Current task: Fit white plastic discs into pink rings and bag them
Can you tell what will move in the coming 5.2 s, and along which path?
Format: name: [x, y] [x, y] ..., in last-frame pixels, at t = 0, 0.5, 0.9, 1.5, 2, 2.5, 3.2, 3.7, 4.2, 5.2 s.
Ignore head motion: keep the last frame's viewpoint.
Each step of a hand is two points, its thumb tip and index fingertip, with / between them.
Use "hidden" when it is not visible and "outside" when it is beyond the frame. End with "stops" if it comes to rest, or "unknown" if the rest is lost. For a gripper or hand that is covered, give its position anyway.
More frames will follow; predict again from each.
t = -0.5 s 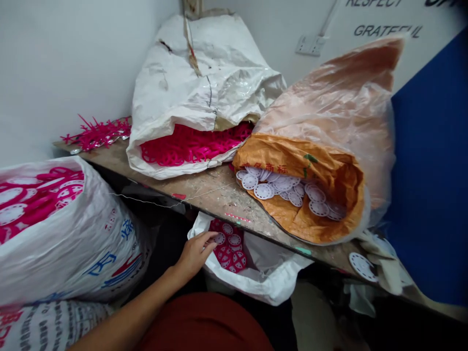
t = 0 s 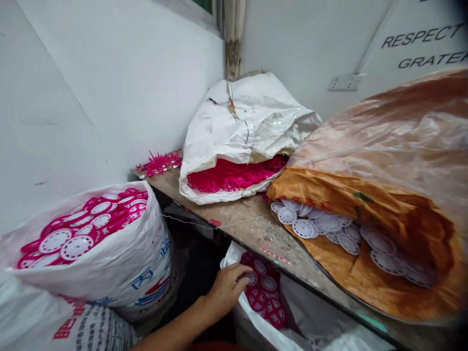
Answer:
white plastic disc: [305, 228] [305, 228] [302, 227] [282, 261] [281, 264] hidden hidden hidden hidden hidden
pink spoked ring: hidden hidden [210, 188] [279, 257] [281, 262] [259, 277] hidden hidden hidden hidden
white plastic disc: hidden hidden [289, 225] [289, 225] [289, 225] [283, 227] [287, 225] [285, 258] [281, 267] hidden
pink spoked ring: hidden hidden hidden hidden hidden hidden [222, 192] [277, 254] [276, 263] hidden
left hand: [247, 278]/[254, 271] [208, 185]/[212, 175] [215, 189]/[215, 187] [281, 255]/[279, 247] [285, 269]/[278, 256] [247, 243]/[250, 232] [226, 198]/[225, 193] [274, 248]/[277, 244] [278, 269]/[274, 256] [217, 185]/[219, 179]

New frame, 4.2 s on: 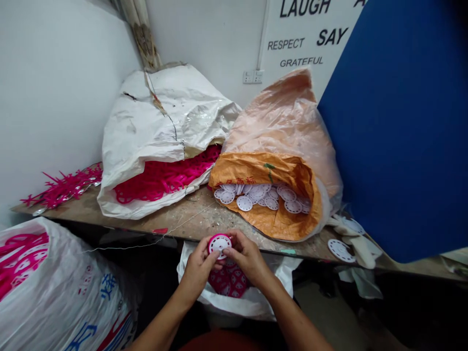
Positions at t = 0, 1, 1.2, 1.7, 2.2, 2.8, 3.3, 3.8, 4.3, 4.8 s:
white plastic disc: [245, 203] [244, 204] [242, 202] [222, 244] [221, 247] hidden hidden hidden hidden hidden
pink spoked ring: hidden [152, 194] [152, 196] [220, 242] [221, 245] hidden hidden hidden hidden hidden
white plastic disc: hidden hidden hidden [241, 203] [241, 203] [236, 202] [239, 200] [213, 245] [215, 246] [217, 248]
pink spoked ring: hidden hidden hidden hidden hidden [155, 189] [161, 201] [214, 242] [216, 243] [218, 245]
left hand: [221, 249]/[219, 239] [153, 192]/[155, 185] [156, 200]/[155, 196] [218, 238]/[222, 232] [221, 251]/[219, 238] [159, 187]/[164, 179] [163, 202]/[166, 201] [211, 237]/[215, 230] [214, 240]/[217, 234] [213, 241]/[217, 237]
right hand: [224, 250]/[222, 239] [241, 205]/[246, 195] [245, 205]/[247, 196] [229, 240]/[222, 231] [225, 251]/[222, 236] [237, 207]/[238, 202] [243, 202]/[243, 201] [223, 236]/[216, 231] [222, 241]/[218, 234] [225, 239]/[222, 234]

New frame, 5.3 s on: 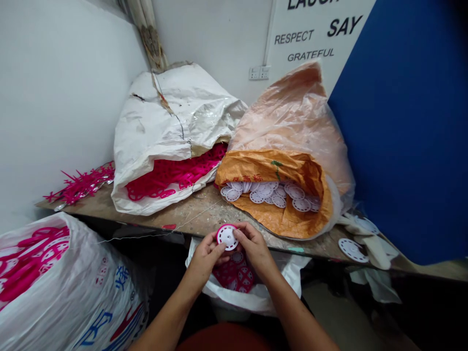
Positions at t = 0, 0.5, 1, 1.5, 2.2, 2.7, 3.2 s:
white plastic disc: [227, 237] [224, 247] hidden hidden hidden hidden hidden
pink spoked ring: [227, 236] [226, 248] hidden hidden hidden hidden hidden
white plastic disc: hidden hidden [256, 196] [266, 197] [248, 220] [237, 245] [236, 242]
pink spoked ring: hidden hidden [166, 193] [170, 195] [214, 212] [236, 239] [236, 241]
left hand: [226, 240]/[225, 232] [221, 250]/[223, 240] [162, 193]/[164, 189] [169, 201]/[172, 194] [205, 213]/[206, 212] [234, 242]/[236, 235] [237, 248]/[233, 236]
right hand: [235, 233]/[230, 229] [238, 227]/[235, 222] [254, 198]/[256, 197] [266, 197]/[265, 196] [256, 224]/[255, 215] [243, 238]/[237, 235] [241, 246]/[239, 234]

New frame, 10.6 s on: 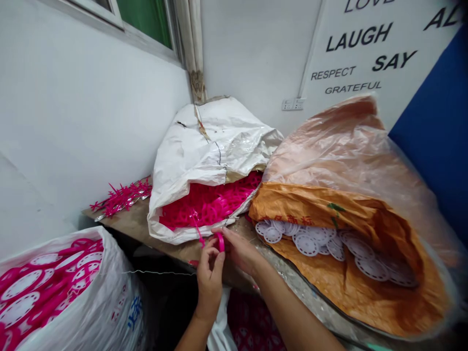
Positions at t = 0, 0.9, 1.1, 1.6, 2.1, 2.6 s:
pink spoked ring: [220, 243] [243, 248] [242, 248] [241, 250] [244, 246] [257, 286]
thin pink plastic sprue: [200, 234] [192, 239] [185, 234] [76, 249] hidden hidden
left hand: [220, 251]/[220, 254] [195, 245]/[189, 238] [193, 238]/[192, 233] [91, 248]/[89, 244] [211, 261]/[211, 245] [254, 280]/[249, 269]
right hand: [224, 226]/[214, 229] [245, 243]/[241, 235] [246, 244]/[242, 235] [243, 246]/[242, 236] [251, 240]/[246, 232] [277, 277]/[268, 260]

